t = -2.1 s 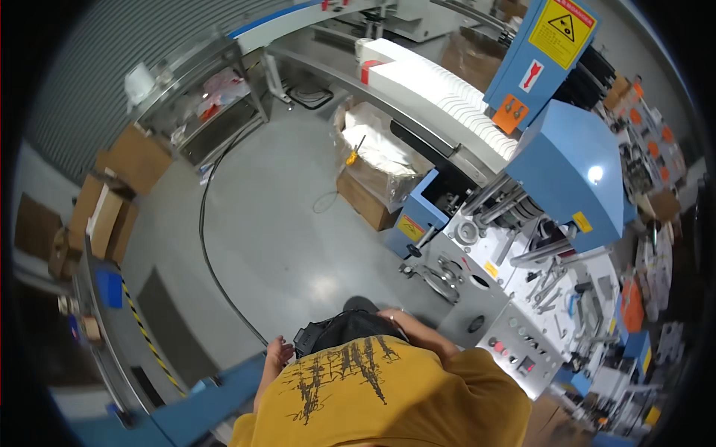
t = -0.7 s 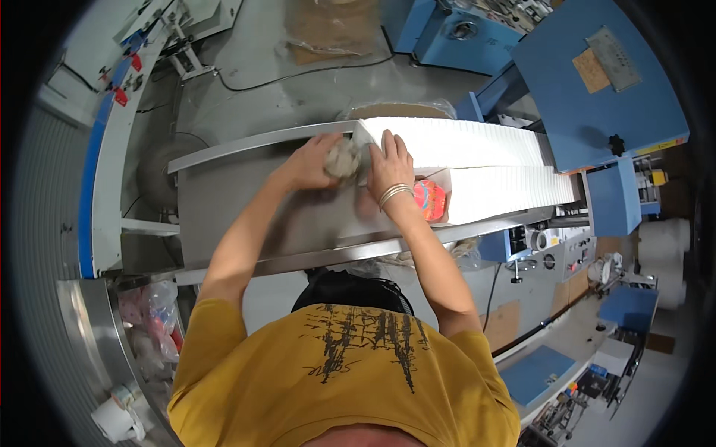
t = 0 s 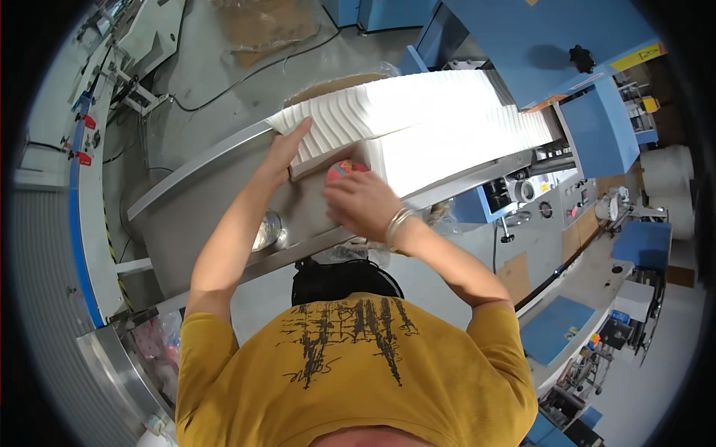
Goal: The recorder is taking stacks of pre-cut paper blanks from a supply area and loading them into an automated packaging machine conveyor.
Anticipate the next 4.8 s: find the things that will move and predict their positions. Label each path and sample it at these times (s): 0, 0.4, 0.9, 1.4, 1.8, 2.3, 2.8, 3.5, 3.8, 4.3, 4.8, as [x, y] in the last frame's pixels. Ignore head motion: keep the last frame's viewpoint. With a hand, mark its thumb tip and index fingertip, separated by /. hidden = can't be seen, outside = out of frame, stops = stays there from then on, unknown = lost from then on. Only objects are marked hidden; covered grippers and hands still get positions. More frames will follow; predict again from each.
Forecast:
long stack of white paper blanks: [375, 112] [379, 112] [376, 112] [372, 112] [373, 113] [363, 113] [345, 118] [205, 195] [224, 185] [236, 177] [241, 179]
clear jar with pale contents: [266, 231] [266, 231] [266, 231] [266, 231] [266, 231] [266, 231] [266, 231] [266, 231] [266, 231] [263, 218] [370, 85]
red can: [345, 175] [342, 183] [342, 191] stops
left hand: [307, 120]/[309, 126] [297, 123]/[280, 126] [300, 126]/[278, 128] [294, 129]/[279, 129] [295, 130]/[278, 129] [300, 125]/[276, 128] [281, 127]/[267, 130] [149, 215]/[160, 209] [166, 204]/[169, 192] [171, 195]/[175, 182] [167, 199]/[171, 190]
right hand: [331, 213]/[327, 192] [334, 226]/[322, 201] [462, 79]/[464, 80] [458, 81]/[461, 83] [455, 81]/[458, 79] [442, 82]/[451, 88] [403, 87]/[425, 94] [253, 143]/[277, 143] [270, 159]/[313, 141] [242, 237]/[270, 196] [352, 105]/[389, 66]

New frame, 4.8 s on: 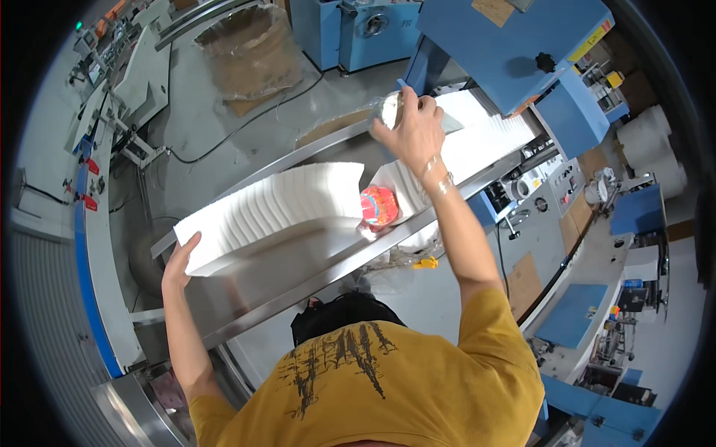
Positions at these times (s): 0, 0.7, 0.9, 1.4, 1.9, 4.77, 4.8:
long stack of white paper blanks: [274, 209] [269, 211] [261, 215] [234, 242] [251, 236] [142, 438] [142, 438]
clear jar with pale contents: [392, 112] [420, 126] [420, 126] [420, 126] hidden hidden hidden
left hand: [197, 234]/[197, 228] [201, 230]/[197, 226] [202, 228]/[202, 222] [178, 267]/[178, 258] [216, 262]/[212, 253] [131, 400]/[122, 397] [131, 399]/[122, 397]
right hand: [378, 130]/[404, 94] [338, 174]/[367, 187] [317, 182]/[349, 187] [297, 189]/[300, 194] [306, 205]/[305, 205] [123, 388]/[121, 394] [123, 388]/[121, 393]

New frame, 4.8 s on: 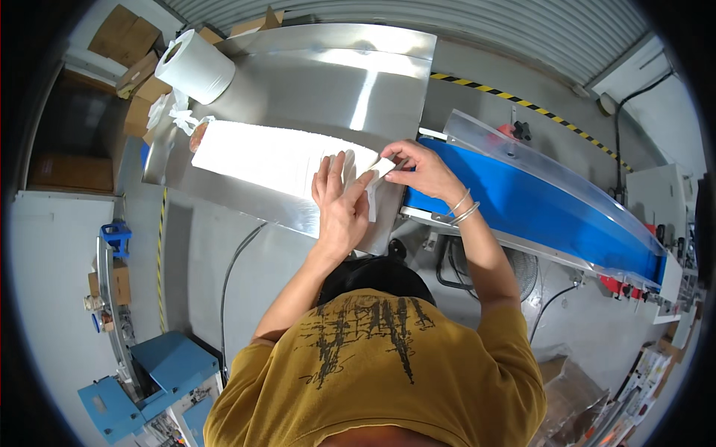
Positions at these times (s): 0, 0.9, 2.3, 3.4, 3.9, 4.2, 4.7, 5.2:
long stack of white paper blanks: [280, 160] [278, 157] [272, 154] [270, 157] [267, 156] [265, 156] [264, 155] [258, 152]
small white paper bundle: [381, 171] [370, 153] [641, 256] [641, 256] [641, 256] hidden hidden hidden
small white paper bundle: hidden hidden [415, 164] [622, 238] [622, 238] [622, 238] [622, 238] hidden
small white paper bundle: hidden hidden hidden [350, 162] [460, 174] [516, 194] stops
small white paper bundle: hidden hidden hidden hidden hidden [276, 150] [460, 168] [607, 233]
left hand: [357, 196]/[372, 173] [358, 204]/[377, 176] [349, 187]/[350, 166] [340, 191]/[344, 173] [332, 183]/[331, 162] [331, 186]/[336, 170] [319, 180]/[320, 162] [318, 178]/[315, 159]
right hand: [389, 179]/[384, 157] [390, 184]/[387, 160] [452, 160]/[456, 159] [443, 174]/[455, 149] [478, 166]/[482, 172] [413, 175]/[421, 145] [487, 170]/[498, 170] [378, 165]/[382, 148]

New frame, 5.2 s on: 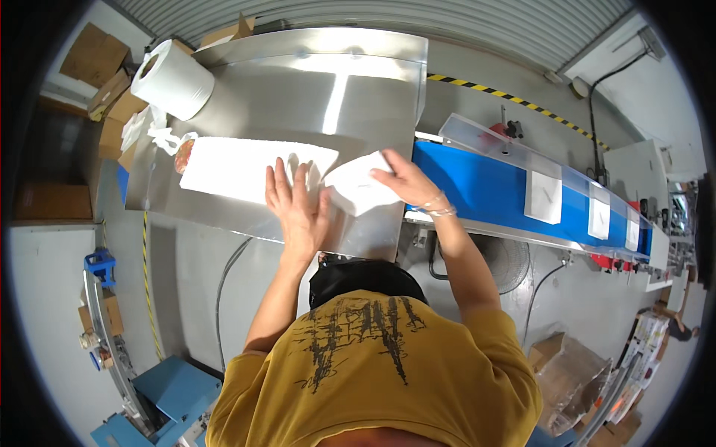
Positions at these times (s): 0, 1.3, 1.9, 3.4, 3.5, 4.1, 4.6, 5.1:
long stack of white paper blanks: [255, 169] [248, 170] [248, 168] [239, 166] [238, 167] [231, 168] stops
small white paper bundle: [360, 182] [580, 213] [580, 213] hidden hidden hidden hidden hidden
small white paper bundle: hidden [245, 167] [464, 180] [586, 218] [586, 218] [586, 218] [586, 218] hidden
small white paper bundle: hidden hidden hidden [432, 173] [444, 174] [494, 195] stops
small white paper bundle: hidden hidden hidden hidden hidden [333, 174] [535, 201] [535, 201]
small white paper bundle: hidden hidden hidden hidden hidden hidden [201, 171] [426, 170]
left hand: [321, 191]/[316, 172] [311, 194]/[313, 178] [299, 190]/[299, 172] [282, 185]/[280, 168] [282, 186]/[280, 169] [272, 184]/[266, 164] [276, 189]/[279, 175] [265, 183]/[263, 164]
right hand: [378, 172]/[379, 154] [395, 172]/[401, 145] [478, 171]/[497, 169] [462, 175]/[474, 168] [472, 175]/[486, 171] [375, 168]/[376, 157] [345, 177]/[348, 145] [459, 171]/[470, 169]

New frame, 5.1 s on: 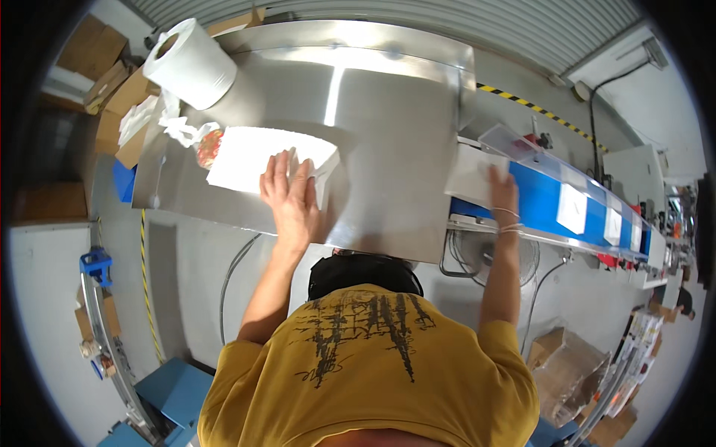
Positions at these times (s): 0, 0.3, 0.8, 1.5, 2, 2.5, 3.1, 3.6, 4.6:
long stack of white paper blanks: [271, 161] [265, 161] [266, 161] [259, 160] [254, 161] [257, 160] [254, 153] stops
small white paper bundle: [475, 175] [610, 226] [610, 226] [610, 226] [610, 226] [610, 226] hidden hidden hidden
small white paper bundle: hidden [326, 166] [457, 173] [584, 215] [584, 215] [584, 215] [584, 215] [584, 215] hidden
small white paper bundle: hidden hidden hidden [358, 173] [604, 223] stops
small white paper bundle: hidden hidden hidden hidden [253, 173] [426, 168] [538, 193] stops
small white paper bundle: hidden hidden hidden hidden hidden hidden [276, 156] [487, 179] [619, 226]
left hand: [307, 182]/[307, 162] [310, 188]/[318, 174] [294, 181]/[293, 161] [288, 178]/[283, 155] [292, 182]/[296, 168] [276, 176]/[272, 154] [284, 177]/[280, 165] [268, 175]/[267, 156] [260, 174]/[259, 157]
right hand: [486, 174]/[494, 172] [400, 173]/[405, 145] [471, 175]/[469, 161] [376, 167]/[382, 156] [408, 168]/[414, 143] [452, 172]/[448, 156] [317, 166]/[313, 138] [503, 174]/[515, 168] [506, 176]/[525, 172]

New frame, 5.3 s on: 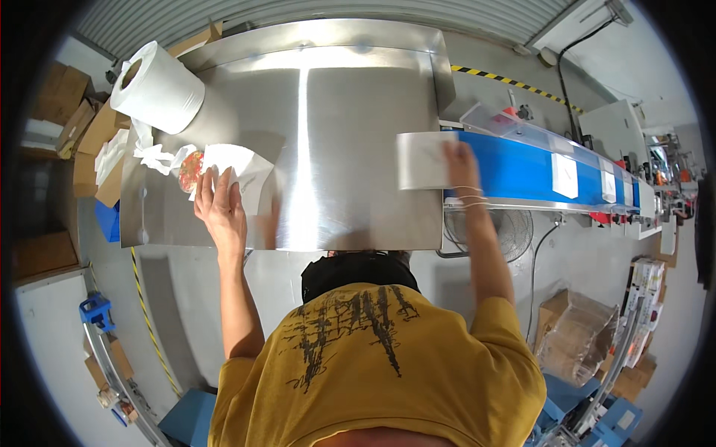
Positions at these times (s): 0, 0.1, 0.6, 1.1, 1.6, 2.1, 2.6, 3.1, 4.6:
long stack of white paper blanks: [236, 173] [232, 177] [228, 170] [250, 178] [356, 186] [345, 178] [345, 178] [330, 177] [318, 182]
small white paper bundle: [425, 160] [464, 156] [635, 199] [635, 199] [635, 199] [635, 199] [635, 199] hidden hidden
small white paper bundle: hidden hidden [243, 178] [462, 164] [622, 195] [622, 195] [622, 195] [622, 195] hidden
small white paper bundle: hidden hidden hidden hidden hidden [403, 198] [525, 164] [578, 180] hidden
small white paper bundle: hidden hidden hidden hidden hidden hidden hidden [351, 182] [402, 177]
left hand: [235, 187]/[229, 168] [233, 191]/[228, 172] [242, 193]/[240, 177] [244, 191]/[223, 169] [350, 211]/[349, 186] [356, 214]/[354, 191] [337, 203]/[338, 183] [332, 207]/[338, 185] [311, 206]/[313, 185]
right hand: [438, 153]/[443, 149] [476, 146]/[483, 151] [285, 172]/[277, 147] [442, 147]/[445, 147] [495, 155]/[510, 142] [383, 196]/[375, 172] [517, 155]/[532, 153] [358, 194]/[349, 167] [419, 163]/[422, 156]

